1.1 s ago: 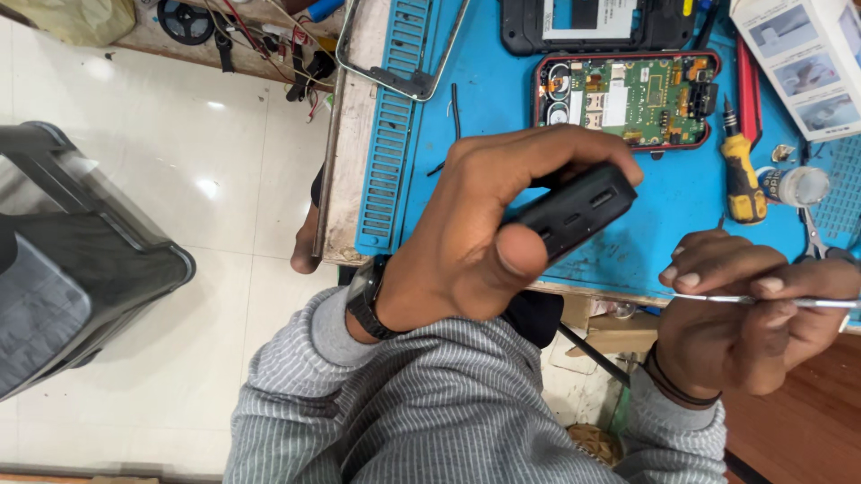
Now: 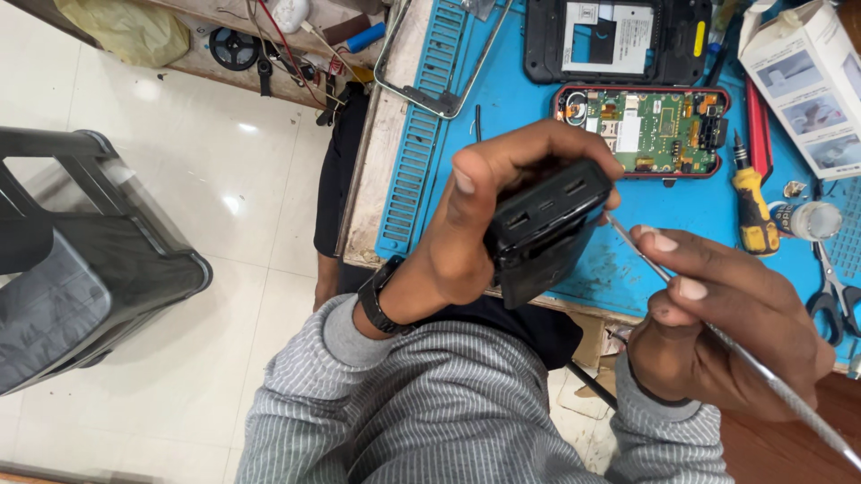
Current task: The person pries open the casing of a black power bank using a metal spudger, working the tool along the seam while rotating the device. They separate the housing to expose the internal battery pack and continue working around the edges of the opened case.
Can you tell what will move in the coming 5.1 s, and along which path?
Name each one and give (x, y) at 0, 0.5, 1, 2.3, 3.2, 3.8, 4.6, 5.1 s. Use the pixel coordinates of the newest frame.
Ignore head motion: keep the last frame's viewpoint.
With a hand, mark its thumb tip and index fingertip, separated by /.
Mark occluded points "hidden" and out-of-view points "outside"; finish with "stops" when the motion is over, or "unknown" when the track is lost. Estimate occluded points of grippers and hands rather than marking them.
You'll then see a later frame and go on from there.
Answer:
black power bank: (545, 226) (602, 245) (618, 259) (612, 235) (615, 252) (628, 289) (616, 270) (617, 259)
metal spudger: (733, 347) (708, 368) (744, 341) (729, 323) (709, 337) (750, 312) (738, 304) (759, 288)
left hand: (449, 173)/(603, 175) (521, 233)/(646, 236) (573, 269)/(663, 249) (562, 242)/(662, 225) (574, 323)/(666, 231) (572, 361)/(681, 258) (554, 349)/(665, 251) (544, 298)/(661, 245)
right hand: (675, 287)/(694, 285) (664, 352)/(724, 350) (746, 362)/(761, 342) (710, 320)/(751, 297) (671, 333)/(705, 324) (797, 307)/(787, 312) (775, 276)/(773, 268) (826, 278)/(795, 290)

